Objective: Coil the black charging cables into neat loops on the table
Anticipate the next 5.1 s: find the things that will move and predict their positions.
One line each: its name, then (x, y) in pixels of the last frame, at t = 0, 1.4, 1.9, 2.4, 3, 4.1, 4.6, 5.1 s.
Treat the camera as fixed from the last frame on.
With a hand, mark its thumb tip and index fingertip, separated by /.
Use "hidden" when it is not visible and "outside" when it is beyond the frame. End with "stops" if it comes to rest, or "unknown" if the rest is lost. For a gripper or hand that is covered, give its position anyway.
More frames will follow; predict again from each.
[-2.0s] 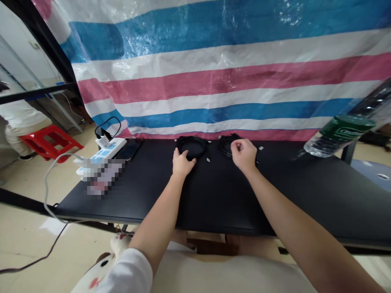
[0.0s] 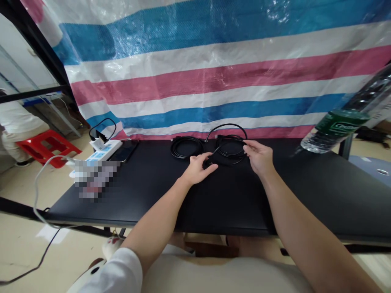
black charging cable: (227, 140) (222, 136) (219, 135) (222, 133) (217, 148) (210, 135) (185, 134) (182, 139)
left hand: (214, 164)/(214, 155) (160, 145)/(162, 147) (168, 145)/(170, 143) (175, 139)/(177, 149) (193, 150)/(189, 159) (203, 154)/(200, 160) (175, 141)/(170, 154) (187, 156)/(176, 144)
right hand: (239, 146)/(241, 142) (303, 137)/(290, 148) (265, 143)/(270, 148) (270, 137)/(263, 149) (237, 143)/(241, 151) (225, 142)/(227, 157) (196, 145)/(197, 149) unknown

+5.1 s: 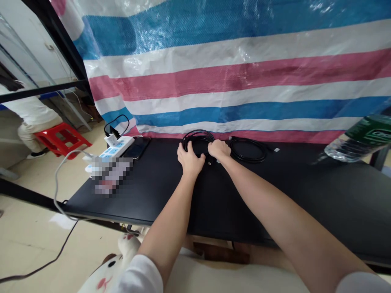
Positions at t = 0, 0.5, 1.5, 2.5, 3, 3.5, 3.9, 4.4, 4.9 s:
black charging cable: (248, 151) (248, 151) (248, 151) (248, 151) (254, 150) (256, 150) (258, 151) (257, 151) (239, 156)
left hand: (201, 156)/(190, 143) (205, 158)/(201, 153) (201, 152)/(202, 151) (206, 155)/(208, 151) (203, 156)/(209, 151) (210, 153)/(201, 139) (225, 159)/(221, 150) (213, 150)/(214, 153) (179, 138)/(186, 155)

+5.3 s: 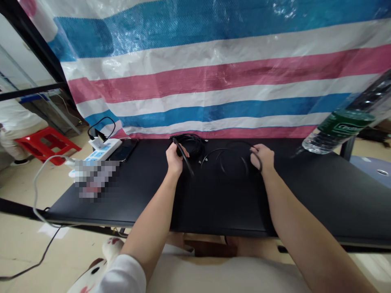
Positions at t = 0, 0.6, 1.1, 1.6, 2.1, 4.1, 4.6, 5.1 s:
black charging cable: (221, 155) (230, 143) (224, 144) (227, 148) (220, 145) (186, 138) (185, 142) (187, 142)
left hand: (172, 137)/(179, 149) (148, 140)/(158, 149) (176, 141)/(177, 151) (185, 143)/(185, 153) (196, 149)/(196, 155) (194, 163)/(181, 143) (192, 155)/(184, 150) (192, 152)/(181, 147)
right hand: (247, 151)/(251, 151) (297, 150)/(297, 151) (255, 134)/(255, 147) (247, 137)/(247, 149) (227, 151)/(237, 154) (195, 141)/(198, 137) (190, 151)/(192, 140) (233, 147)/(233, 147)

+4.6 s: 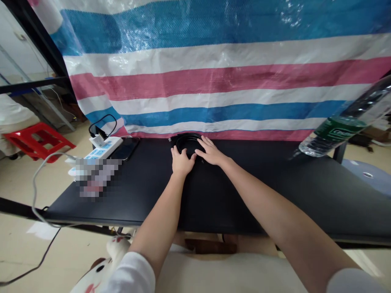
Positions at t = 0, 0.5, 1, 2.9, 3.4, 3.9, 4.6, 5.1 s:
black charging cable: (188, 142) (190, 142) (190, 142) (250, 147) (256, 142) (247, 138) (221, 133) (208, 132)
left hand: (195, 155)/(187, 150) (195, 152)/(184, 147) (191, 152)/(184, 147) (188, 151)/(188, 150) (188, 151)/(188, 150) (216, 161)/(211, 147) (169, 137)/(173, 145) (149, 150)/(147, 150)
right hand: (193, 151)/(194, 140) (235, 148)/(235, 148) (222, 153)/(221, 145) (264, 149)/(267, 153) (275, 141)/(274, 142) (256, 137)/(251, 139) (284, 142)/(279, 145) (262, 147)/(264, 151)

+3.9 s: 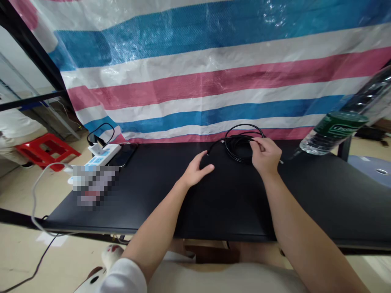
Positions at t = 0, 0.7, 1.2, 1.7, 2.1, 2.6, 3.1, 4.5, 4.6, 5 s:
black charging cable: (242, 140) (215, 135) (203, 135) (215, 147) (216, 150) (212, 146) (216, 146) (206, 145) (205, 146) (192, 153)
left hand: (210, 164)/(206, 150) (162, 143)/(167, 151) (144, 156)/(142, 157) (144, 156)/(140, 158) (151, 151)/(149, 151) (167, 149)/(169, 152) (174, 148)/(176, 153) (197, 152)/(195, 159) (196, 150)/(192, 157) (185, 154)/(179, 150)
right hand: (250, 139)/(245, 140) (280, 142)/(275, 146) (259, 148)/(262, 152) unknown

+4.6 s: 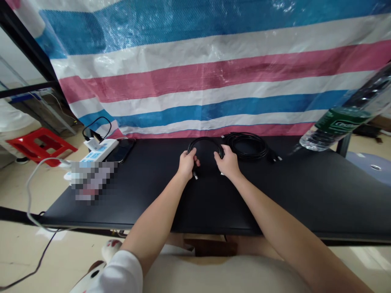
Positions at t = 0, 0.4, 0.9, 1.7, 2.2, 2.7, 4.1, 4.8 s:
black charging cable: (248, 146) (248, 146) (248, 146) (248, 146) (248, 146) (247, 146) (230, 152) (236, 142)
black charging cable: (205, 141) (190, 148) (175, 143) (178, 146) stops
left hand: (195, 146)/(191, 153) (184, 149)/(178, 146) (179, 156)/(176, 149) (185, 153)/(187, 151) (181, 157)/(184, 156) (183, 154)/(181, 147) (203, 156)/(202, 163) (206, 166)/(202, 155)
right hand: (212, 152)/(215, 147) (192, 171)/(198, 157) (181, 156)/(189, 145) (241, 145)/(240, 142) (257, 146)/(265, 145) (259, 148)/(262, 147) (255, 142)/(258, 144) (249, 154)/(254, 157)

